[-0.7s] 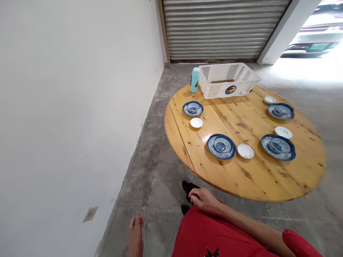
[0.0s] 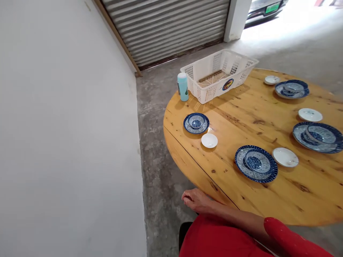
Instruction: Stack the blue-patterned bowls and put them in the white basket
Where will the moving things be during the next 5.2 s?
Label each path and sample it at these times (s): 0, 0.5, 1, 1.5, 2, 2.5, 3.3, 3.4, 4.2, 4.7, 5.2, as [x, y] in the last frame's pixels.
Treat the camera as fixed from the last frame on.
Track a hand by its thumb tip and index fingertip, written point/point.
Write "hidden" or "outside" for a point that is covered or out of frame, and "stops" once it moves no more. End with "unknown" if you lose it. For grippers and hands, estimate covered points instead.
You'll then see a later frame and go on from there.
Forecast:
blue-patterned bowl: [196, 122] [196, 122] [196, 124] [197, 123] [246, 151] [258, 162] [252, 160] [252, 160] [285, 193] outside outside
right hand: [187, 202]/[183, 205] [205, 149]/[202, 150] unknown

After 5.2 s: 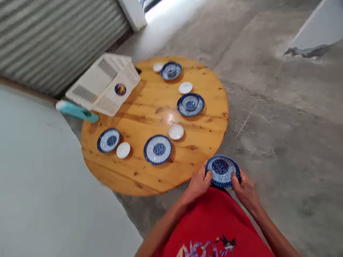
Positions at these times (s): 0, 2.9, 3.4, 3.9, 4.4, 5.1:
blue-patterned bowl: [222, 170] [298, 147] [277, 132] [224, 99] [192, 92] [188, 98]
left hand: [211, 171]/[214, 166] [247, 170]/[244, 175] [267, 134]/[258, 132] [217, 102]/[216, 104] [188, 97]/[187, 100] [186, 102]/[182, 104]
right hand: [233, 176]/[231, 179] [305, 150]/[306, 160] [284, 130]/[289, 141] [229, 95]/[235, 100] [198, 86]/[198, 90] [193, 92]/[188, 91]

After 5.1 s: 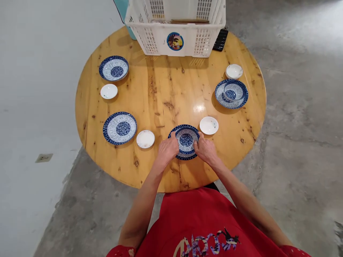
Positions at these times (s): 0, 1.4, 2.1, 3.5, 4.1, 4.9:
blue-patterned bowl: [186, 139] [209, 163] [309, 187] [240, 86] [233, 88] [251, 85]
left hand: [176, 140]/[175, 135] [201, 159]/[199, 149] [308, 184]/[293, 170] [233, 89]/[228, 93] [230, 92]/[220, 90] [246, 85]/[232, 86]
right hand: [196, 141]/[199, 133] [219, 164]/[214, 164] [321, 191]/[304, 185] [250, 82]/[247, 86] [241, 84]/[234, 79] [259, 81]/[249, 82]

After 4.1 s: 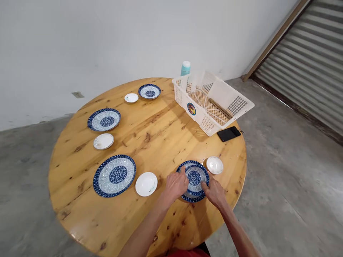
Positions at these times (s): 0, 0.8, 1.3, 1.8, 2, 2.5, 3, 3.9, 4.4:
blue-patterned bowl: [194, 178] [199, 192] [245, 247] outside outside [297, 177] [256, 106] [196, 92] [188, 92]
left hand: [185, 177]/[184, 168] [192, 187]/[189, 175] [237, 239]/[228, 217] outside outside/[319, 250] [293, 173]/[274, 162] [255, 107]/[246, 108] [197, 95]/[195, 96] [188, 94]/[187, 96]
right hand: [203, 182]/[206, 172] [206, 197]/[202, 188] [256, 255]/[246, 237] outside outside [300, 176]/[290, 176] [263, 109]/[256, 109] [200, 95]/[199, 94] [192, 94]/[191, 94]

